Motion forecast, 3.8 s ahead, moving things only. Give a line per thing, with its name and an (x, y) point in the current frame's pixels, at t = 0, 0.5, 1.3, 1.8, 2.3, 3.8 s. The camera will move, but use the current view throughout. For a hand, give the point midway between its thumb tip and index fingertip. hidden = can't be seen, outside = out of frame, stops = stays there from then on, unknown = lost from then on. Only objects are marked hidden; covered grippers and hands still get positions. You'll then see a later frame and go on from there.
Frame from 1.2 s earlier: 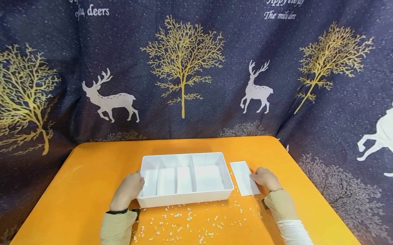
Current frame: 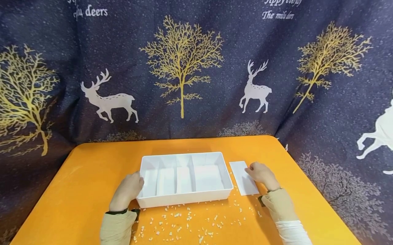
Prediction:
right hand: (249, 173) (240, 170) (224, 169) (210, 172) (197, 175) (195, 177)

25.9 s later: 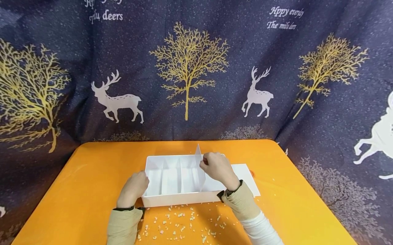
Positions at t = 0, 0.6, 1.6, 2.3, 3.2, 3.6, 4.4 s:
white plastic divider: (200, 167) (201, 167) (202, 166) (204, 166) (206, 166) (208, 166) (210, 166)
right hand: (206, 165) (206, 164) (208, 164) (210, 163) (213, 163) (214, 163) (217, 163)

